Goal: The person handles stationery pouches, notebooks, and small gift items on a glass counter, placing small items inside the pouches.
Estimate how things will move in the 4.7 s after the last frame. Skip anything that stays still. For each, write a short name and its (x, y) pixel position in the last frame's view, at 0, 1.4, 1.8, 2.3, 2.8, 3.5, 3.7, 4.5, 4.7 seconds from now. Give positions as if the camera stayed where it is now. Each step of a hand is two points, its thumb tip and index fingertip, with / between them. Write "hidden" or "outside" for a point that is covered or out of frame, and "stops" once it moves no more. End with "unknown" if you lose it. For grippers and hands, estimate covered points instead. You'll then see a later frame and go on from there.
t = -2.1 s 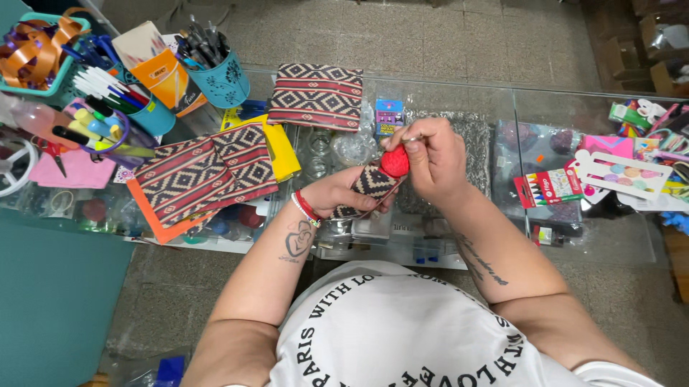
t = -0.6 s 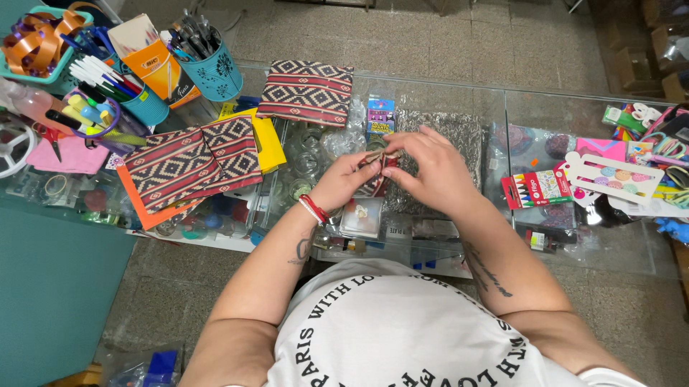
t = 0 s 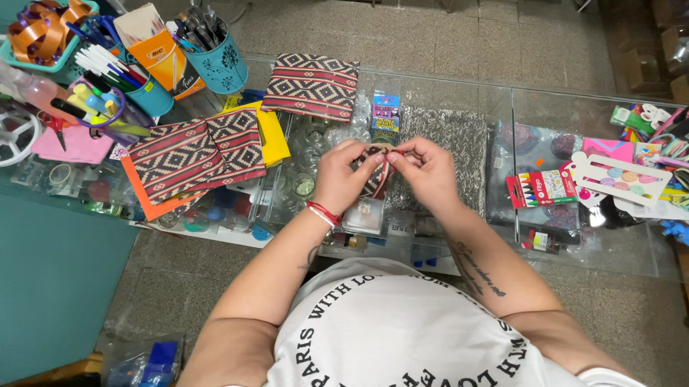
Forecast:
small patterned paper pouch: (376, 172) (345, 167) (344, 141) (354, 111) (339, 97) (354, 100) stops
left hand: (381, 153)/(372, 162) (338, 156)/(341, 148) (335, 133)/(340, 116) (331, 97)/(336, 91) (281, 109)/(286, 87) (196, 139)/(198, 126) (190, 160)/(190, 147) (220, 155)/(203, 159) (214, 156)/(204, 162)
right hand: (395, 157)/(397, 149) (363, 155)/(353, 147) (352, 128)/(349, 123) (345, 125)/(346, 98) (352, 107)/(344, 84) (251, 142)/(253, 136) (231, 150)/(257, 146) (236, 159)/(231, 153) (239, 164)/(236, 158)

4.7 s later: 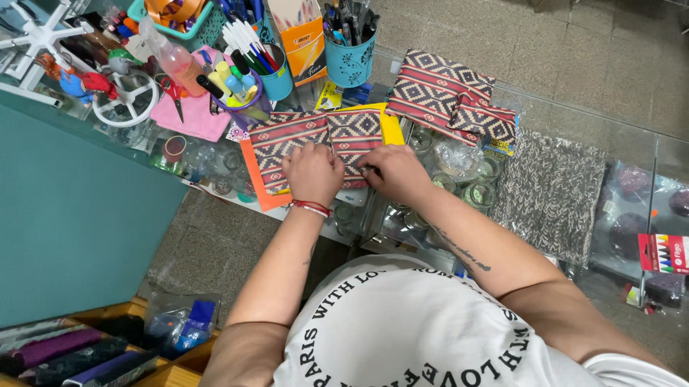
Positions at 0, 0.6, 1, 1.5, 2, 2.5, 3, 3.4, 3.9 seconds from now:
medium patterned paper pouch: (355, 141) (372, 143) (471, 162) (591, 232) (643, 236) (572, 189) (578, 186) (588, 188) (603, 195)
red pack of markers: (668, 254) (668, 254) (668, 254) (668, 254) (668, 254) (668, 254) (632, 252) (632, 234) (624, 228)
left hand: (336, 159)/(325, 164) (380, 168)/(374, 168) (499, 186)/(495, 186) (604, 291)/outside outside (641, 228)/(643, 221) (656, 222)/(665, 201) (667, 229)/(685, 199) outside
right hand: (365, 174)/(361, 166) (388, 166)/(391, 158) (488, 191)/(488, 188) (675, 269)/(653, 260) outside outside/(685, 250) (686, 266)/outside outside/(688, 228) outside/(673, 226)

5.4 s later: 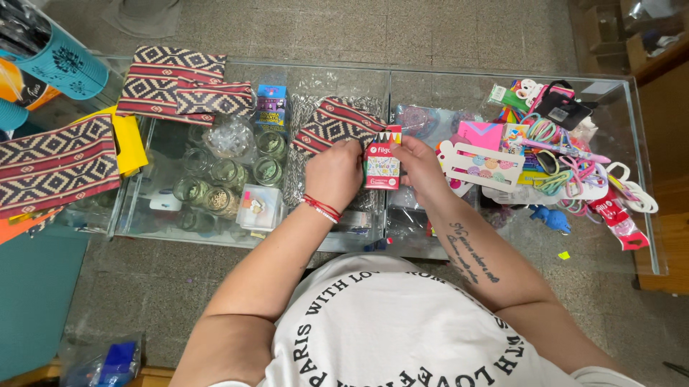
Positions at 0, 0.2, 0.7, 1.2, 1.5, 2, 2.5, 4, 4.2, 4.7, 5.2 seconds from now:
medium patterned paper pouch: (336, 128) (334, 132) (339, 117) (334, 111) (343, 106) (335, 125) (307, 143) (279, 145) (284, 132) (312, 136) (309, 116)
red pack of markers: (383, 159) (382, 158) (383, 152) (386, 151) (385, 150) (385, 144) (367, 145) hidden hidden hidden hidden
left hand: (354, 159)/(353, 159) (352, 168)/(354, 166) (345, 174)/(355, 149) (350, 168)/(358, 137) (345, 167)/(352, 136) (355, 179)/(363, 156) (341, 191)/(353, 168) (289, 141)/(284, 122) (278, 114)/(270, 83) (295, 171)/(304, 108) (335, 152)/(332, 131)
right hand: (390, 146)/(387, 141) (388, 146)/(387, 142) (391, 145)/(393, 139) (389, 147)/(396, 140) (395, 144)/(396, 141) (387, 140)/(391, 134) (354, 141)/(356, 129) (272, 130)/(279, 130) (303, 119)/(302, 115) (346, 140)/(354, 136) (348, 178)/(344, 137)

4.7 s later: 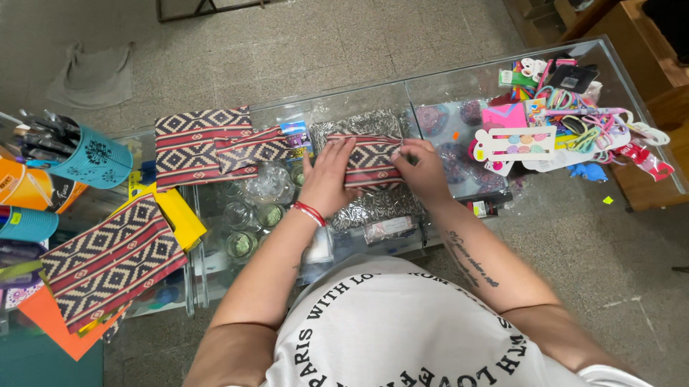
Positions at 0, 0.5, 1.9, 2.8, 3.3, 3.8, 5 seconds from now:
medium patterned paper pouch: (364, 161) (358, 144) (364, 143) (368, 143) (368, 143) (361, 142) (361, 153)
pink hair accessory on small card: hidden hidden hidden (466, 131) (405, 157) (400, 166) (398, 167)
white bunny card of hair clips: (517, 144) (517, 144) (482, 162) (493, 163) stops
left hand: (361, 198)/(356, 139) (390, 170)/(385, 152) (394, 161)/(395, 156) (394, 158)/(395, 146) (391, 157)/(393, 145) (387, 158)/(388, 147) (393, 172)/(399, 158)
right hand: (394, 157)/(399, 151) (408, 190)/(393, 154) (475, 139)/(478, 137) (477, 121)/(470, 113) (423, 147)/(425, 139) (414, 152)/(409, 139) (396, 157)/(395, 148)

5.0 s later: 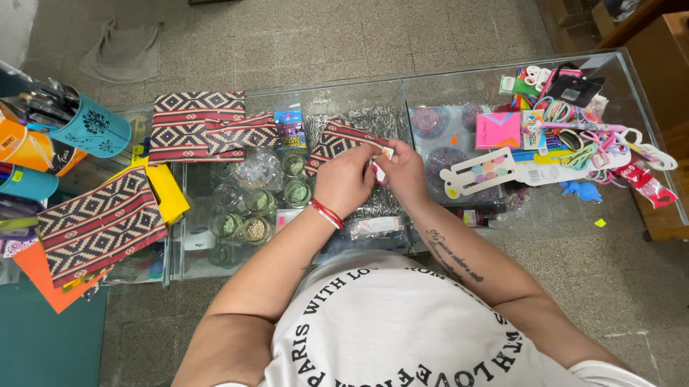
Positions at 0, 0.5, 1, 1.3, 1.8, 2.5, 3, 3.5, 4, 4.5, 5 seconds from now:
medium patterned paper pouch: (342, 147) (350, 158) (332, 160) (331, 161) (333, 167) (326, 171) (339, 152) (330, 147) (317, 173) stops
pink hair accessory on small card: (381, 164) (347, 165) hidden hidden hidden hidden hidden hidden hidden hidden hidden
left hand: (369, 169)/(378, 156) (336, 155)/(329, 131) (307, 153)/(305, 132) (329, 171)/(310, 119) (338, 180)/(327, 120) (324, 154)/(321, 149) (315, 155)/(308, 129) (319, 168)/(327, 152) (292, 155)/(302, 160) (292, 161)/(296, 163) (289, 157)/(285, 141)
right hand: (378, 155)/(380, 146) (352, 147)/(350, 145) (338, 160)/(350, 166) (318, 155)/(339, 172) (359, 166)/(358, 163) (362, 159)/(368, 127) (368, 140)/(371, 135) (335, 172)/(319, 161) (338, 155)/(338, 142) (346, 160)/(339, 155) (339, 165)/(342, 160)

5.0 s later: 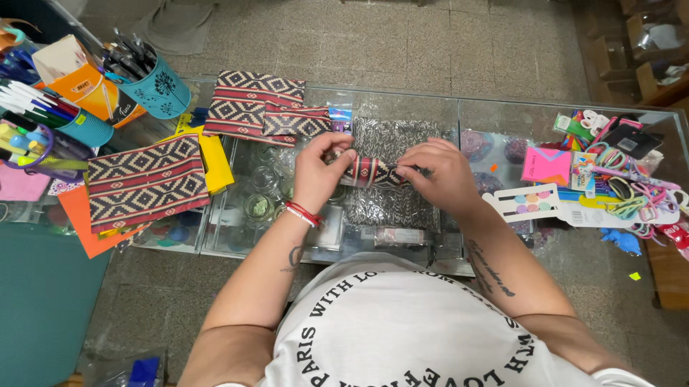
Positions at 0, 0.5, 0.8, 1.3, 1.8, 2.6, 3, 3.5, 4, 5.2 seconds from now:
medium patterned paper pouch: (372, 172) (372, 179) (357, 173) (303, 115) (298, 114) (306, 111) stops
large patterned paper pouch: (148, 183) (148, 183) (148, 183) (148, 183) (148, 183) (136, 188) (135, 190) (159, 185) (264, 168) (370, 208)
left hand: (349, 154)/(348, 139) (362, 167)/(362, 166) (338, 160)/(338, 160) (273, 123)/(277, 123) (273, 128)/(278, 138) (201, 208)/(181, 203) (203, 211)/(193, 213) (211, 210)/(209, 217) (293, 165)/(277, 177) (389, 236)/(402, 172)
right hand: (396, 171)/(399, 167) (382, 166)/(384, 161) (385, 156)/(386, 154) (341, 143)/(336, 109) (314, 158)/(310, 123) (233, 199)/(222, 198) (214, 210)/(205, 208) (216, 175)/(215, 175) (303, 182)/(311, 179) (428, 211)/(427, 204)

